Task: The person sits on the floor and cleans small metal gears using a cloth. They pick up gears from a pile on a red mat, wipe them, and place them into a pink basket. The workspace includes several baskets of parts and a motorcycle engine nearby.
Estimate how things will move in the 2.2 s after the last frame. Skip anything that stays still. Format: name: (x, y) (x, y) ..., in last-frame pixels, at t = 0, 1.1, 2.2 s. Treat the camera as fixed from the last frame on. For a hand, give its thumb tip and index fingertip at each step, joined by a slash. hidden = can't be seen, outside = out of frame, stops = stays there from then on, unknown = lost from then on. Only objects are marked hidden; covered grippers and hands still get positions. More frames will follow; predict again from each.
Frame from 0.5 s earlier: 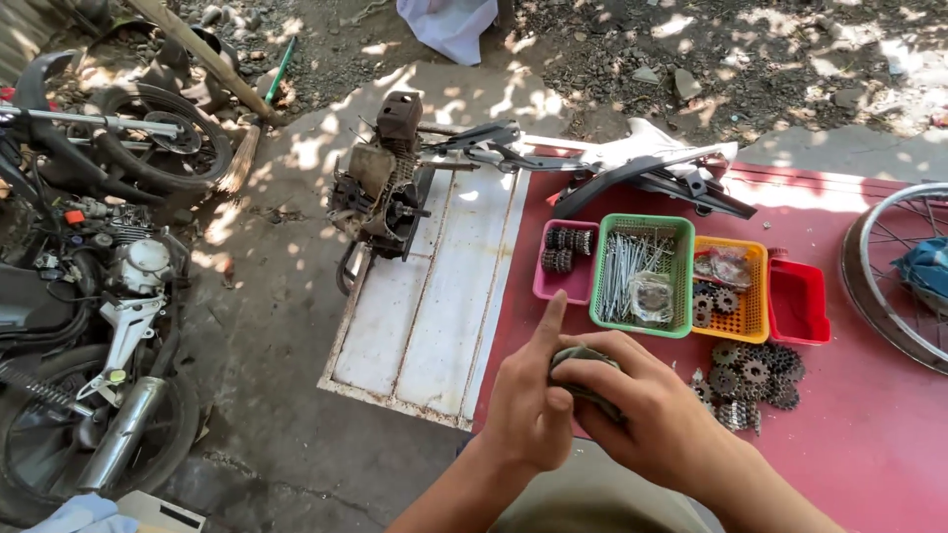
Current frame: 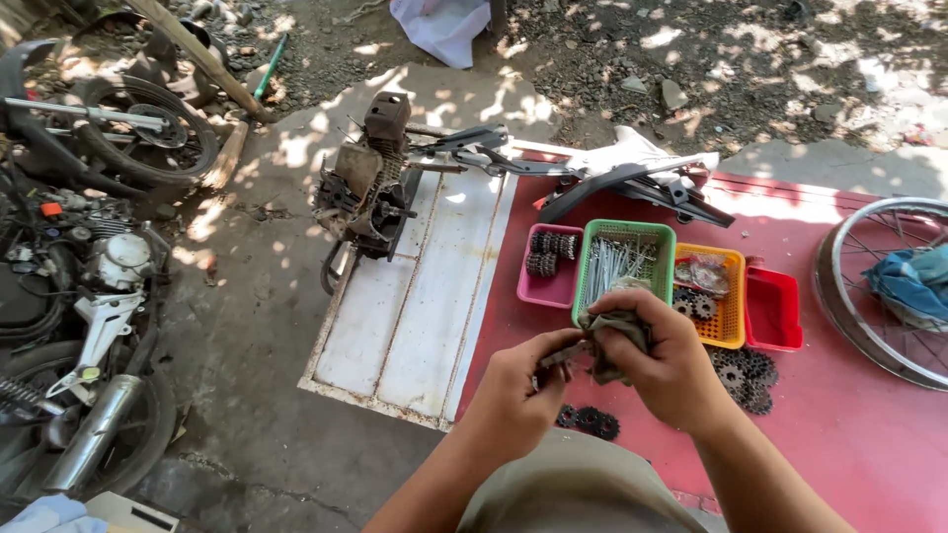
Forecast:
olive green cloth: (615, 341) (676, 432) (672, 378)
small metal gear: (563, 357) (619, 401) (636, 379)
left hand: (560, 379)/(581, 337) (606, 411)/(644, 387) (608, 398)/(623, 366)
right hand: (607, 338)/(595, 313) (661, 436)/(662, 391) (663, 362)/(646, 339)

